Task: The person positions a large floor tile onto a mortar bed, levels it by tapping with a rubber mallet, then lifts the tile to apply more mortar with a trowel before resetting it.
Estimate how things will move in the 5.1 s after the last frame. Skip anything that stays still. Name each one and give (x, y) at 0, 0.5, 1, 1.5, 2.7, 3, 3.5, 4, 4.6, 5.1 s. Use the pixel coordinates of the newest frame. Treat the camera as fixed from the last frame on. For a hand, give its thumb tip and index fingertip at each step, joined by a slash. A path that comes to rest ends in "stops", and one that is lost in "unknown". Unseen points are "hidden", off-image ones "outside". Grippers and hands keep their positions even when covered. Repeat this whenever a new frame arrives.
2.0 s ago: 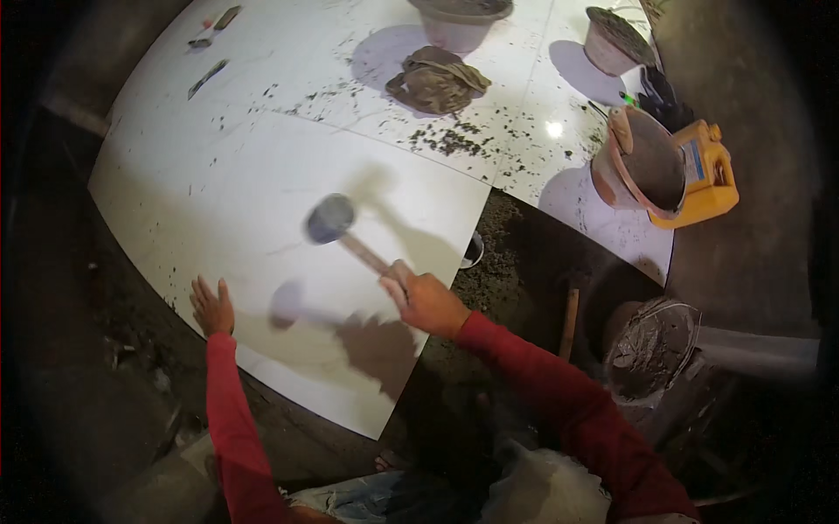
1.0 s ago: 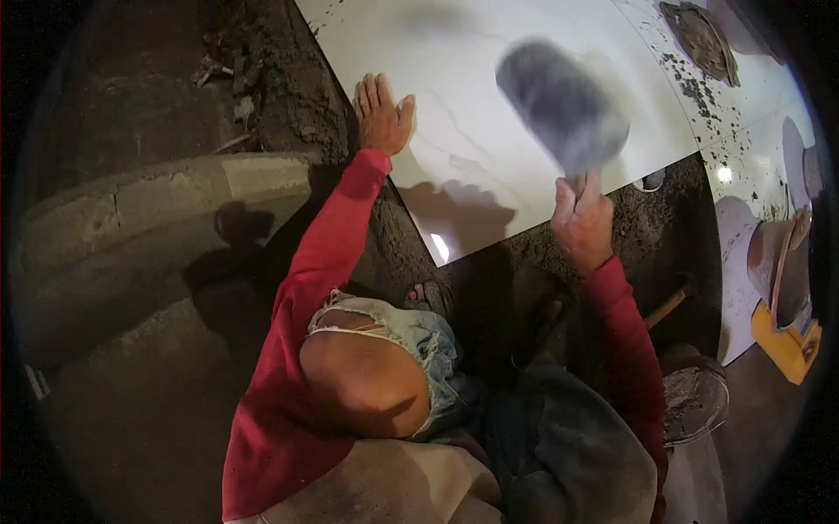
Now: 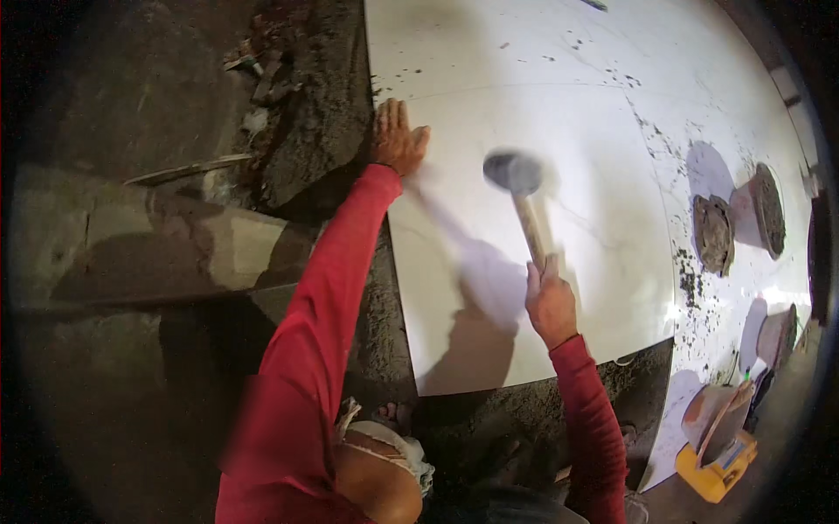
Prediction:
rubber mallet with wooden handle: (522, 196) (528, 104) (501, 134) (633, 64) (559, 110) (591, 138) (637, 67) (550, 100) (601, 134) (658, 252)
left hand: (424, 131)/(398, 103) (417, 134)/(395, 107) (406, 128)/(392, 101) (496, 121)/(484, 89) (451, 129)/(437, 97) (443, 129)/(429, 98) (426, 125)/(419, 96) (440, 121)/(442, 95) (424, 126)/(419, 98) (459, 195)/(450, 155)
right hand: (532, 271)/(544, 268) (509, 207)/(525, 208) (499, 203)/(518, 206) (601, 149)/(609, 158) (555, 182)/(565, 191) (575, 192)/(585, 200) (574, 153)/(583, 164) (536, 183)/(549, 189) (559, 234)/(574, 237) (602, 279)/(610, 288)

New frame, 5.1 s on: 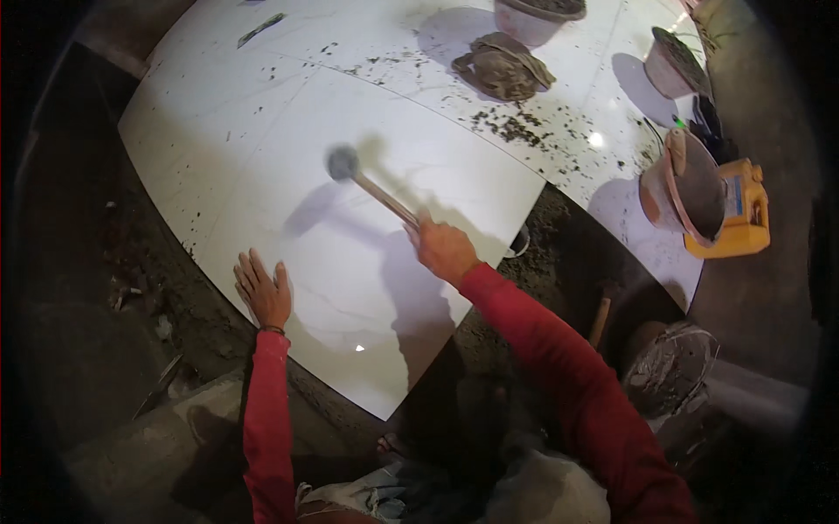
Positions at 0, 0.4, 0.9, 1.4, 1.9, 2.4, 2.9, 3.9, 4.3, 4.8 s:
rubber mallet with wooden handle: (362, 179) (349, 150) (273, 248) (301, 225) (415, 205) (617, 158) (627, 179) stops
large white marble-look floor tile: (361, 210) (361, 210) (361, 210) (361, 210) (361, 210) (361, 210) (338, 240) (351, 233) stops
left hand: (281, 267)/(252, 250) (363, 309)/(329, 283) (333, 323)/(293, 306) (376, 359)/(342, 334) (334, 385)/(328, 385) (333, 468)/(334, 461) (389, 403)/(362, 382) (381, 407)/(370, 381) stops
right hand: (400, 224)/(419, 220) (396, 216)/(415, 213) (345, 268)/(360, 257) (374, 262)/(389, 254) (462, 266)/(471, 261) (597, 194)/(599, 197) (524, 192)/(516, 198) (517, 195)/(519, 201) (516, 193)/(517, 201) (526, 193)/(527, 200)

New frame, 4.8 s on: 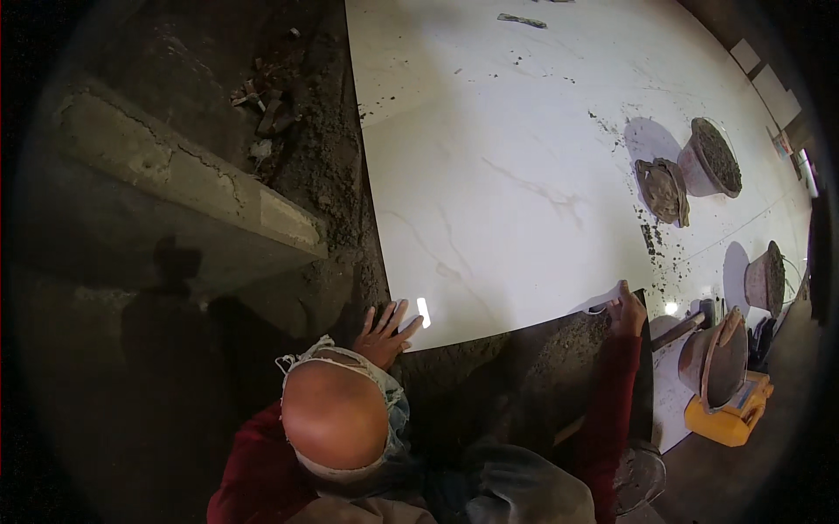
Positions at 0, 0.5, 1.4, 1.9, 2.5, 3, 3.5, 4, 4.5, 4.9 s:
large white marble-look floor tile: (496, 210) (517, 194) (239, 221) (236, 201) (238, 215) stops
left hand: (407, 343)/(421, 319) (387, 346)/(391, 319) (35, 282)/(70, 196) (89, 204)/(111, 156) (86, 217)/(92, 197) (186, 401)/(190, 381) (227, 436)/(237, 416) (261, 448)/(251, 424) (263, 459)/(241, 434) (249, 458)/(215, 443)
right hand: (627, 282)/(622, 288) (647, 312)/(650, 318) (333, 469)/(325, 403) (339, 442)/(345, 385) (584, 479)/(584, 471) (554, 501)/(565, 476) (550, 498)/(560, 484) (532, 492)/(578, 435) (516, 499)/(576, 452) (499, 490)/(565, 445)

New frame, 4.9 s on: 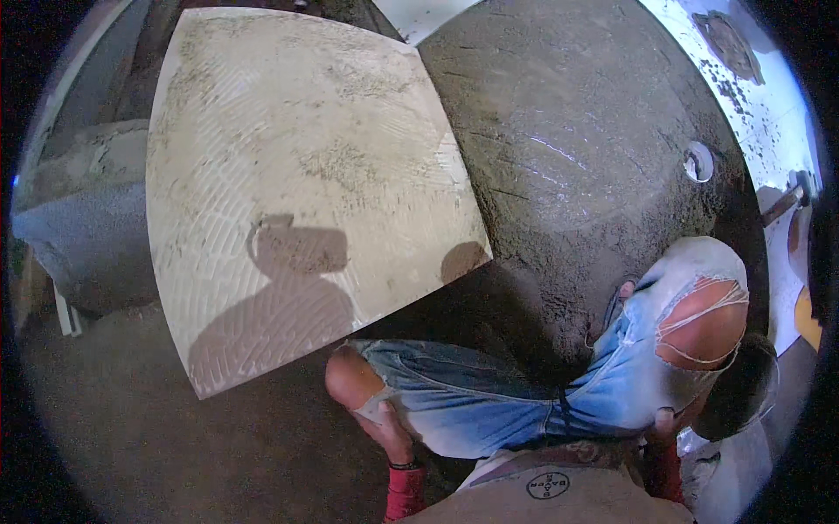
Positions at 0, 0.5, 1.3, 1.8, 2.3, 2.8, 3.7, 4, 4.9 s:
steel trowel with wooden handle: hidden hidden hidden hidden hidden (740, 282) (606, 131) (602, 134) (580, 130)
left hand: (380, 405)/(346, 399) (345, 388)/(318, 387) (311, 371)/(310, 357) (379, 419)/(377, 403) (622, 245)/(628, 233) (704, 350)/(706, 337) (616, 210)/(610, 195) (613, 214)/(609, 200) (599, 204)/(595, 190)
right hand: (629, 403)/(693, 346) (625, 408)/(698, 337) (776, 264)/(780, 268) unknown

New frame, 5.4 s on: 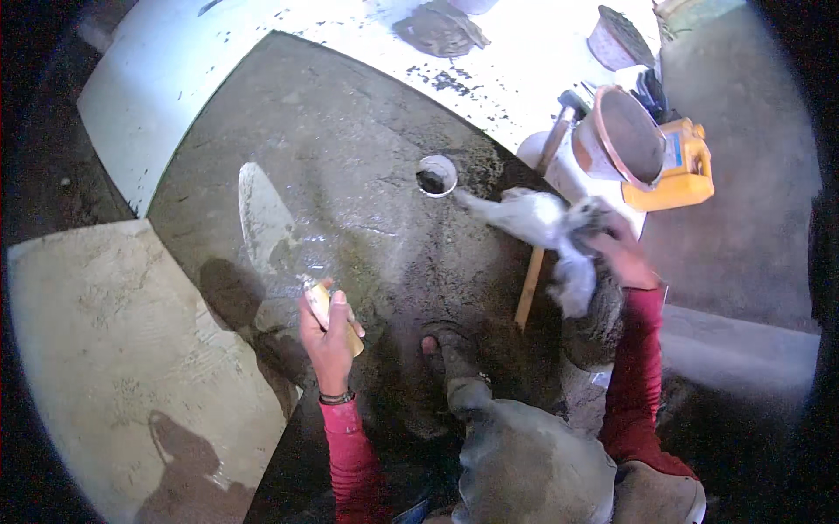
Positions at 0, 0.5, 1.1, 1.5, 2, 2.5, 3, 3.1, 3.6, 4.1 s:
steel trowel with wooden handle: (279, 246) (274, 245) (277, 261) (273, 259) (273, 256) (263, 254) (278, 251) (280, 250) stops
crumpled white plastic bag: (548, 236) (538, 303) (538, 303) (538, 303) (538, 303) (538, 303) (545, 296) (532, 304) (535, 291) (499, 271)
left hand: (333, 298)/(325, 287) (323, 295)/(316, 286) (332, 307)/(323, 296) (326, 307)/(318, 296) (327, 305)/(321, 294) (317, 304)/(310, 291) (325, 299)/(317, 286) stops
right hand: (569, 242)/(560, 214) (464, 213)/(467, 207) (432, 204)/(433, 203) (445, 205)/(445, 204) (424, 196)/(427, 189) (534, 264)/(526, 248) (542, 288)/(544, 277) (531, 296)/(532, 285) (534, 282)/(529, 265) (422, 207)/(420, 202)

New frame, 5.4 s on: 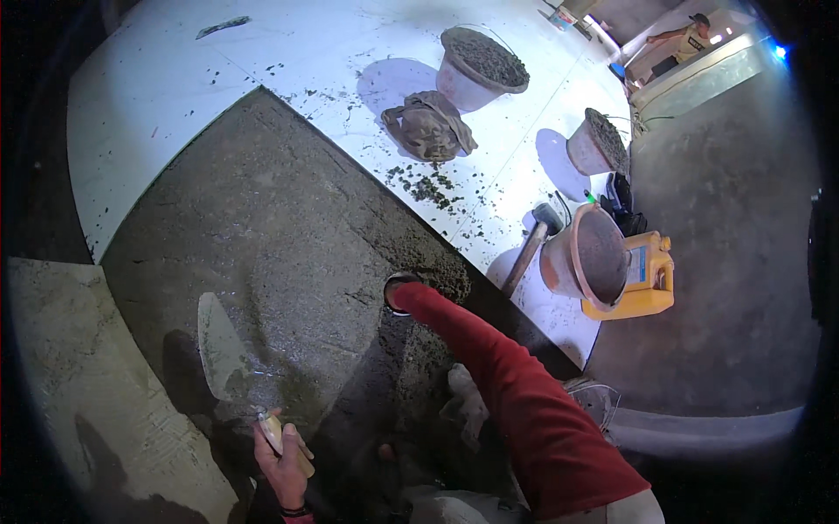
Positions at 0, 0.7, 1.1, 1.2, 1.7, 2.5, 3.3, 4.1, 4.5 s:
steel trowel with wooden handle: (236, 369) (228, 373) (222, 369) (224, 367) (231, 368) (218, 376) (271, 501) (247, 506) (256, 510)
crumpled white plastic bag: (465, 403) (465, 403) (465, 403) (478, 406) (470, 421) stops
left hand: (287, 428)/(277, 412) (287, 431)/(276, 416) (282, 427)/(271, 411) (280, 427)/(270, 411) (289, 433)/(278, 418) (278, 459)/(263, 438) outside outside outside
right hand: (396, 303)/(401, 300) (395, 297)/(401, 294) (440, 336)/(441, 330) (462, 364)/(462, 356) (396, 295)/(397, 291) (392, 293)/(391, 289) (392, 285)/(391, 282) (401, 280)/(402, 277) (428, 280)/(429, 277)

